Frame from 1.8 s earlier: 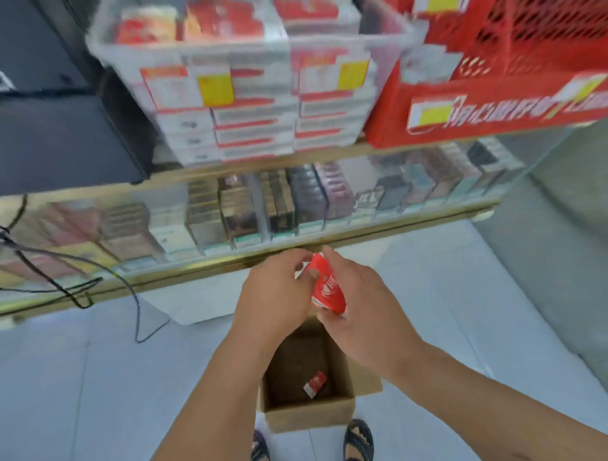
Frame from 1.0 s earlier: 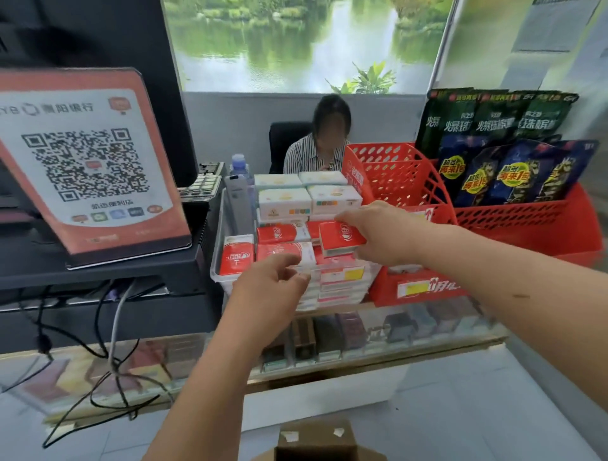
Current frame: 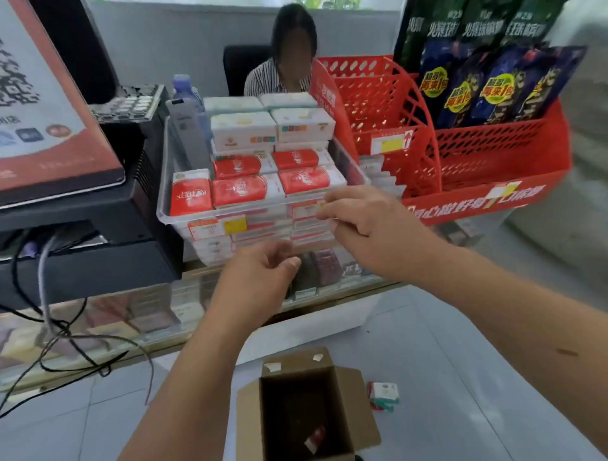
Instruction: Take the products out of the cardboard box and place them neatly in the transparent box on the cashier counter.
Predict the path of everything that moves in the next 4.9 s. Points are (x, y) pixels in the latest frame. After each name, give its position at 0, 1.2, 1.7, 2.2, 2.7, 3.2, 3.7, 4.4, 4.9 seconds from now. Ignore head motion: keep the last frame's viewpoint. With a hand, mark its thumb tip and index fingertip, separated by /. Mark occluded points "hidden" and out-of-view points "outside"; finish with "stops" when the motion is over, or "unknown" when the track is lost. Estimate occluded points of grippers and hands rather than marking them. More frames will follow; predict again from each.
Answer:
red tissue pack: (314, 439) (314, 439) (314, 439) (310, 424) (305, 409) (307, 395) (291, 358) (243, 229) (195, 171)
left hand: (297, 254)/(300, 242) (291, 412)/(290, 402) (296, 421)/(294, 409) (296, 408)/(294, 396) (301, 407)/(298, 395) (303, 385)/(303, 378) (278, 340)/(280, 330) (214, 204)/(219, 191) (192, 193)/(195, 181)
right hand: (335, 220)/(318, 215) (316, 421)/(313, 415) (309, 434)/(314, 427) (309, 423)/(316, 414) (299, 420)/(310, 396) (304, 408)/(306, 379) (291, 378)/(293, 335) (267, 247)/(242, 194) (224, 186)/(207, 167)

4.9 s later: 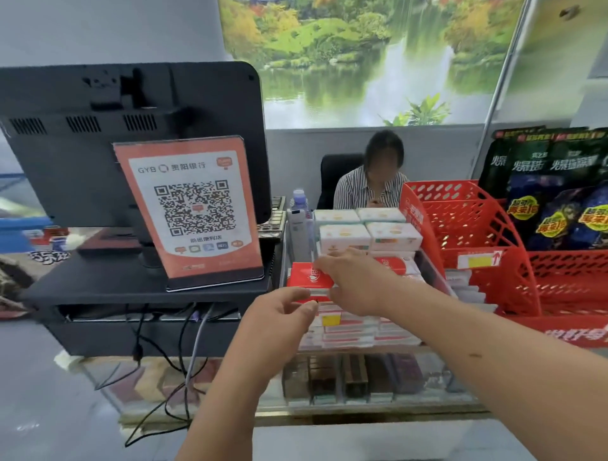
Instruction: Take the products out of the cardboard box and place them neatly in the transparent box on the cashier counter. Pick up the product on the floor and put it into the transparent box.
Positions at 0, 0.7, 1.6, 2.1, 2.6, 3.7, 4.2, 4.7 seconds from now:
red tissue pack: (311, 277) (349, 269) (392, 257) (398, 260) stops
left hand: (315, 300)/(317, 290) (317, 298)/(317, 286) (404, 316)/(411, 310) (389, 395)/(386, 384) outside outside unknown
right hand: (329, 289)/(317, 272) (370, 281)/(351, 267) (415, 277)/(395, 265) (433, 383)/(418, 366) outside outside unknown

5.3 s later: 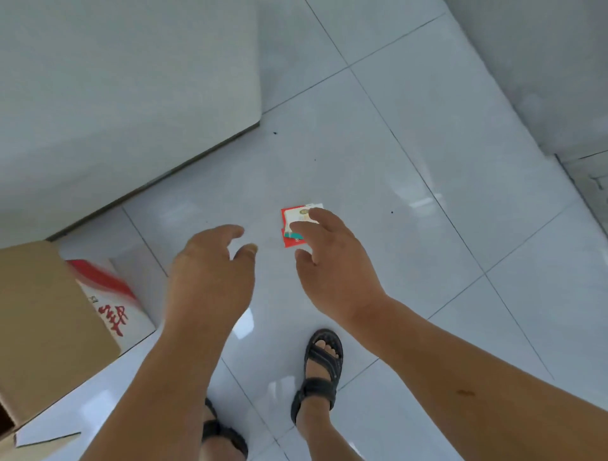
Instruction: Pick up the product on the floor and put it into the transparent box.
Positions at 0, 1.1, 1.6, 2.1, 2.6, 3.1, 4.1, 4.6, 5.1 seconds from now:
white and teal tissue pack: (303, 219) (295, 223) (284, 189) hidden hidden hidden hidden hidden hidden
left hand: (248, 236)/(241, 218) (274, 218)/(272, 209) (266, 183)/(266, 162) unknown
right hand: (306, 249)/(292, 223) (308, 236)/(287, 203) (299, 214)/(287, 154) unknown

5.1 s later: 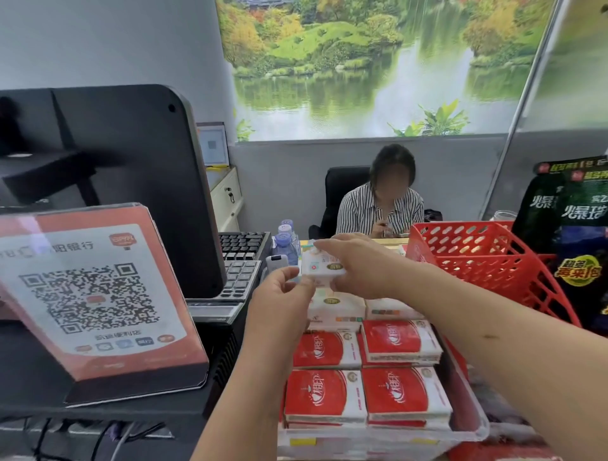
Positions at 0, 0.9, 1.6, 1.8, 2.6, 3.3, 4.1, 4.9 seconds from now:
white and teal tissue pack: outside outside outside outside outside outside outside (448, 398)
left hand: (311, 272)/(308, 264) (374, 312)/(375, 301) outside outside outside outside outside (445, 415)/(433, 373)
right hand: (330, 282)/(313, 239) (380, 332)/(356, 290) outside outside outside outside outside (445, 331)/(462, 338)

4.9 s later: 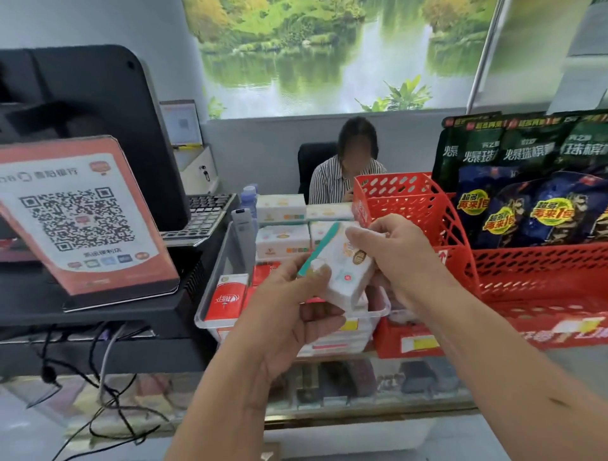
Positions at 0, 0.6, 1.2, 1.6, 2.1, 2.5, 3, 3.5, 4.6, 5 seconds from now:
white and teal tissue pack: (339, 265) (319, 259) (320, 198) (320, 204) (329, 205) stops
left hand: (332, 270)/(335, 257) (306, 248)/(291, 236) (294, 216)/(294, 207) (298, 217)/(301, 210) (323, 243)/(327, 237) (407, 344)/(413, 338) outside outside outside outside
right hand: (347, 231)/(360, 237) (320, 279)/(308, 222) (328, 213)/(314, 179) (328, 214)/(312, 189) (343, 265)/(325, 242) (445, 384)/(428, 353) outside outside outside outside

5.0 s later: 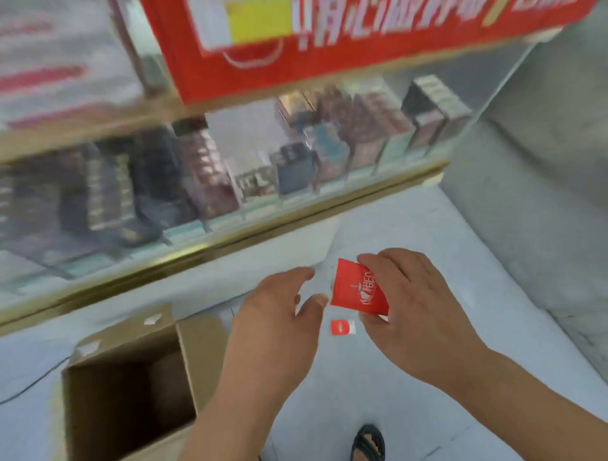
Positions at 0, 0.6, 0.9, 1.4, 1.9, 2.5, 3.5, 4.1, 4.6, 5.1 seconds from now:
red tissue pack: (361, 287) hidden hidden outside outside stops
red tissue pack: (343, 327) (343, 327) (343, 327) (343, 327) (343, 327) (343, 327) (342, 327) (349, 325) (448, 271) hidden

